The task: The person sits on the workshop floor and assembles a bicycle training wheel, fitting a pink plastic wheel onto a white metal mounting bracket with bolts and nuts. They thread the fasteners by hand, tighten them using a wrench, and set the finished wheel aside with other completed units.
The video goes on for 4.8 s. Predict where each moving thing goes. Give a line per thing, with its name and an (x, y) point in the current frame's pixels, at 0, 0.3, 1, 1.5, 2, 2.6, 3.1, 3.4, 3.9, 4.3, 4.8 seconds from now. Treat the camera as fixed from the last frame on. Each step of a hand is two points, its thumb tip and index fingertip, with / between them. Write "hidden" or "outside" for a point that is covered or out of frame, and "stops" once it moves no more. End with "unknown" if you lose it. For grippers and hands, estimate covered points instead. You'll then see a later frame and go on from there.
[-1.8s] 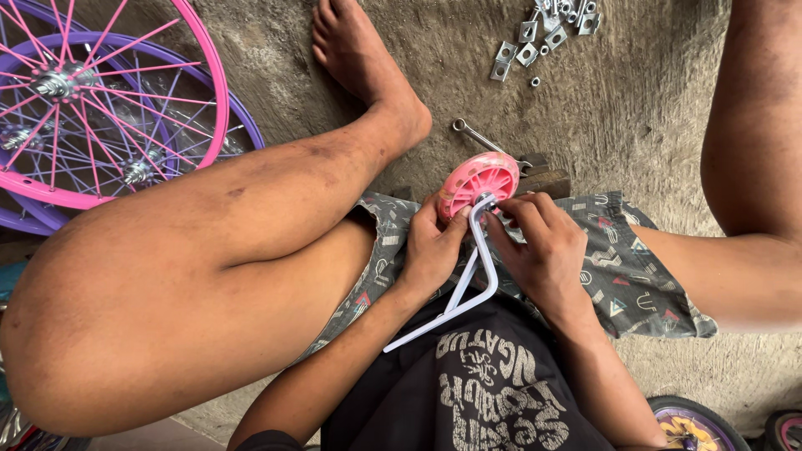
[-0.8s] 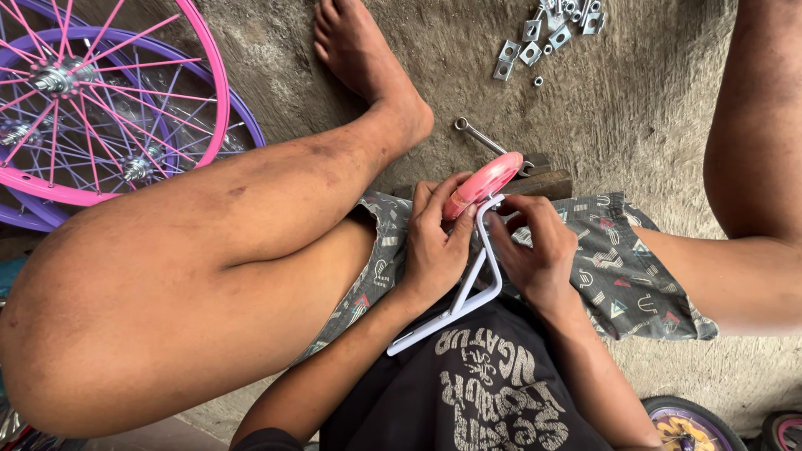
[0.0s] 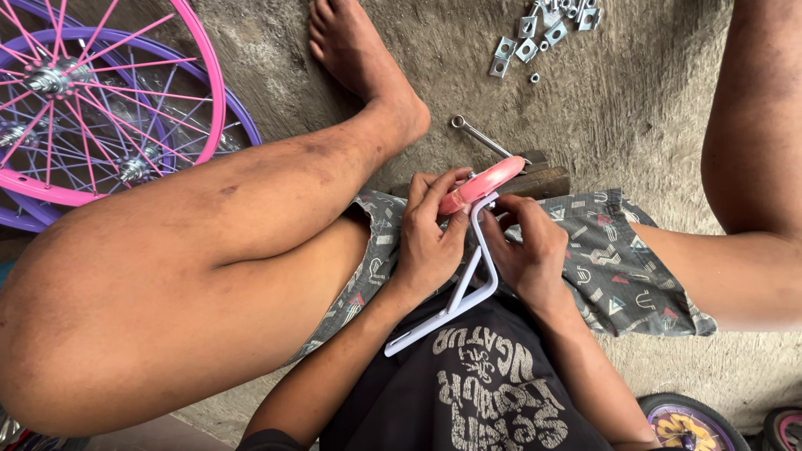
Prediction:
pink training wheel with white bracket: (481, 193) (481, 193) (482, 192) (482, 193) (483, 194) (456, 204) (445, 312) (471, 309) (594, 351) (592, 323) (574, 307)
small combination wrench: (489, 143) (489, 143) (489, 143) (489, 143) (489, 143) (489, 143) (499, 121) (502, 112) (507, 98) stops
large combination wrench: hidden hidden hidden hidden hidden hidden outside outside outside outside (635, 39)
left hand: (467, 204)/(467, 170) (467, 204)/(467, 171) (469, 205)/(467, 172) (471, 204)/(469, 174) (469, 207)/(469, 178) (440, 212)/(460, 198) (454, 355)/(446, 283) (478, 344)/(466, 276) (574, 378)/(577, 321) (576, 354)/(577, 289) (561, 339)/(564, 274)
right hand: (483, 212)/(498, 200) (482, 215)/(499, 200) (485, 212)/(499, 197) (484, 212)/(498, 205) (483, 216)/(496, 205) (514, 157)/(530, 139) (510, 136)/(515, 132) (521, 116)/(521, 112) (556, 23)/(571, 12) outside (588, 78)/(589, 64)

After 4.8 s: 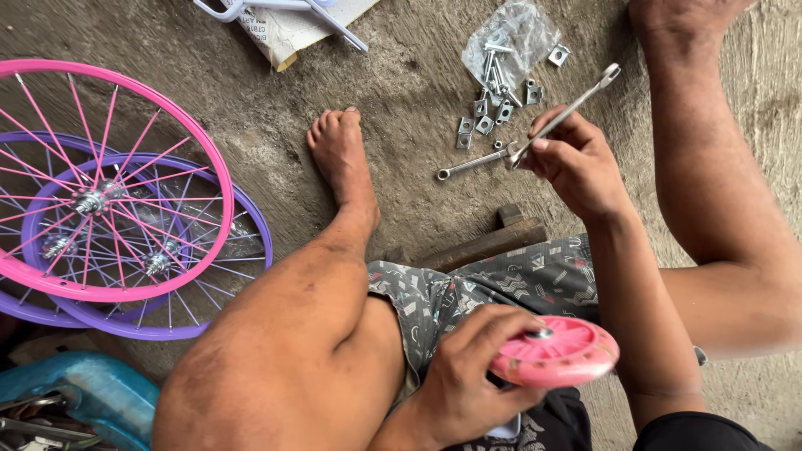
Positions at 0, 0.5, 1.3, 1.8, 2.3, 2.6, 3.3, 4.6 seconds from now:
pink training wheel with white bracket: (551, 352) (541, 373) (526, 360) (526, 421) (563, 432) (549, 403) outside (537, 447)
large combination wrench: (566, 113) (636, 238) (672, 294) (540, 153) (478, 169) (486, 181) (551, 373) (523, 393)
left hand: (547, 385)/(535, 323) (535, 391)/(524, 341) (538, 392)/(504, 333) outside/(518, 389) outside/(547, 406) outside/(536, 388) outside outside/(527, 407)
right hand: (538, 144)/(537, 133) (586, 260)/(573, 257) (626, 319)/(600, 310) (540, 170)/(527, 166) (481, 174)/(482, 159) (481, 175)/(476, 174) (561, 362)/(522, 353) (505, 375)/(513, 366)

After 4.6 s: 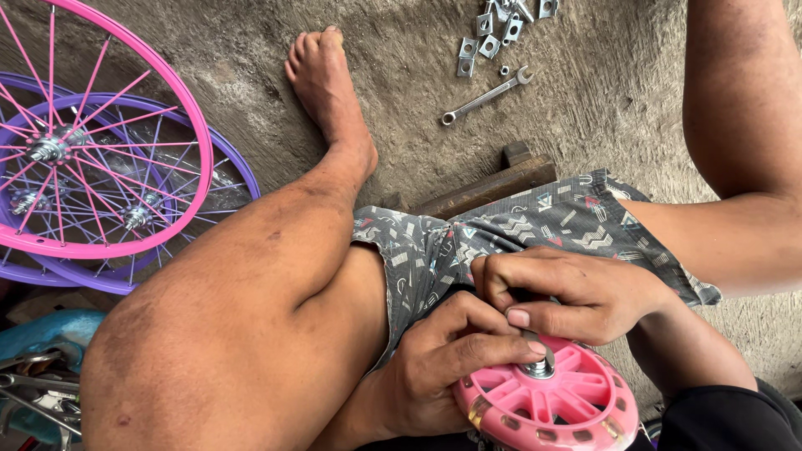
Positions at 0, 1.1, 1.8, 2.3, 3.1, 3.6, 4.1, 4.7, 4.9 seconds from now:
pink training wheel with white bracket: (545, 392) (500, 359) (460, 230) (493, 244) (488, 231) (496, 227) (497, 227) (507, 234) (508, 234)
small combination wrench: (486, 96) (486, 96) (479, 107) (479, 108) (560, 210) (533, 241) (532, 259) (535, 243) (525, 238)
large combination wrench: (531, 338) (529, 307) (513, 299) (505, 295) (492, 284) (498, 281) (497, 286) stops
left hand: (531, 409)/(535, 353) (505, 385)/(510, 320) (446, 219)/(456, 220) (476, 230)/(496, 229) (477, 217)/(493, 212) (488, 212)/(500, 209) (489, 214)/(504, 207) (499, 221)/(509, 217) (504, 223)/(515, 214)
right hand: (511, 320)/(519, 311) (512, 225)/(503, 230) (491, 114)/(484, 96) (493, 103)/(490, 90) (573, 217)/(570, 199) (564, 257)/(570, 236) (575, 266)/(548, 232) (572, 242)/(596, 217) (566, 214)/(604, 206)

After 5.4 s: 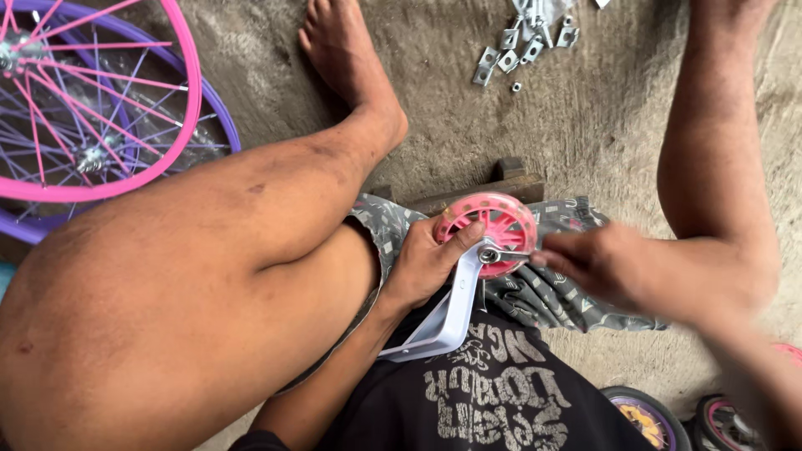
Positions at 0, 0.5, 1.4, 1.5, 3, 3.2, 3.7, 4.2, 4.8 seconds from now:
pink training wheel with white bracket: (484, 243) (492, 244) (525, 279) (519, 269) (508, 256) (487, 295) (502, 245) stops
small combination wrench: (523, 256) (530, 258) (546, 267) (531, 268) (538, 253) (539, 253) (542, 253) (536, 270) (543, 241)
left hand: (481, 228)/(489, 228) (493, 230)/(498, 229) (533, 271)/(538, 258) (524, 261)/(530, 249) (514, 246)/(509, 245) (517, 250)/(505, 250) (505, 238)/(503, 234) (494, 224)/(495, 225) (499, 226)/(499, 229)
right hand: (534, 266)/(543, 259) (547, 273)/(568, 268) (568, 274)/(590, 253) (568, 262)/(580, 239) (572, 246)/(591, 234) (552, 280)/(557, 260) (554, 288)/(554, 256) (523, 284)/(528, 258) (573, 246)/(569, 222)

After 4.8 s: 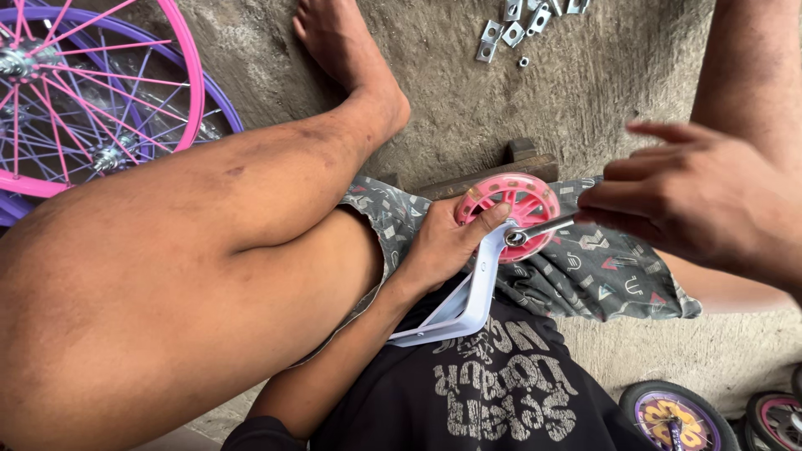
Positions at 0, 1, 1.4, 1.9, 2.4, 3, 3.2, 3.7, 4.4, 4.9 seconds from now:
pink training wheel with white bracket: (505, 227) (507, 229) (509, 229) (496, 229) (495, 219) (511, 227) (510, 227) (508, 235) (523, 242) (513, 230)
small combination wrench: (551, 225) (570, 235) (547, 231) (540, 235) (527, 245) (566, 238) (554, 234) (535, 235) (556, 251) (550, 255)
left hand: (505, 210)/(508, 214) (508, 214)/(510, 216) (511, 216)/(511, 219) (494, 212)/(502, 209) (494, 202)/(501, 202) (510, 213)/(514, 214) (512, 215)/(516, 214) (510, 221)/(514, 222) (529, 230)/(527, 228) (511, 217)/(517, 218)
right hand: (583, 230)/(580, 203) (601, 244)/(620, 234) (598, 222)/(584, 201) (556, 247)/(583, 234) (540, 263)/(554, 269) (596, 256)/(599, 242) (586, 247)/(602, 221) (563, 235)/(588, 221) (590, 263)/(602, 236) (562, 265)/(587, 259)

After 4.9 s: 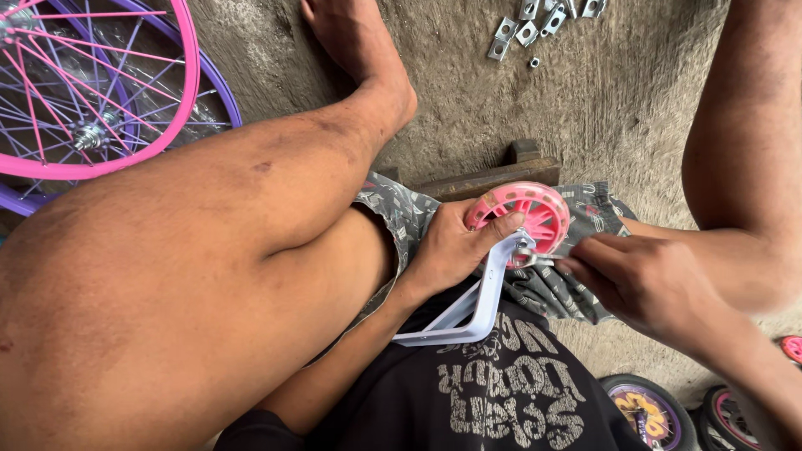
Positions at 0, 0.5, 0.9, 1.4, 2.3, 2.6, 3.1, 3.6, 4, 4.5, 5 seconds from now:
pink training wheel with white bracket: (516, 233) (515, 237) (492, 299) (510, 233) (521, 236) (517, 235) (506, 223) (505, 218) (508, 223) (490, 213) (504, 216)
small combination wrench: (551, 259) (537, 251) (606, 167) (542, 237) (554, 248) (540, 243) (535, 245) (542, 242) (543, 226) (512, 235) (549, 240)
left hand: (517, 220)/(519, 221) (525, 223)/(522, 220) (516, 232)/(495, 242) (516, 220)/(515, 221) (530, 225)/(532, 211) (528, 221)/(528, 217) (507, 206)/(505, 212) (507, 203)/(507, 203) (513, 208)/(510, 210) (488, 196)/(489, 198) (506, 200)/(506, 203)
right hand: (564, 270)/(588, 265) (588, 254)/(620, 256) (549, 248)/(568, 237) (568, 242)/(594, 227) (579, 260)/(596, 243) (580, 229)/(614, 229) (551, 259)/(557, 253) (559, 266)/(564, 249) (559, 230)/(591, 215) (515, 250)/(517, 254) (560, 259)/(574, 252)

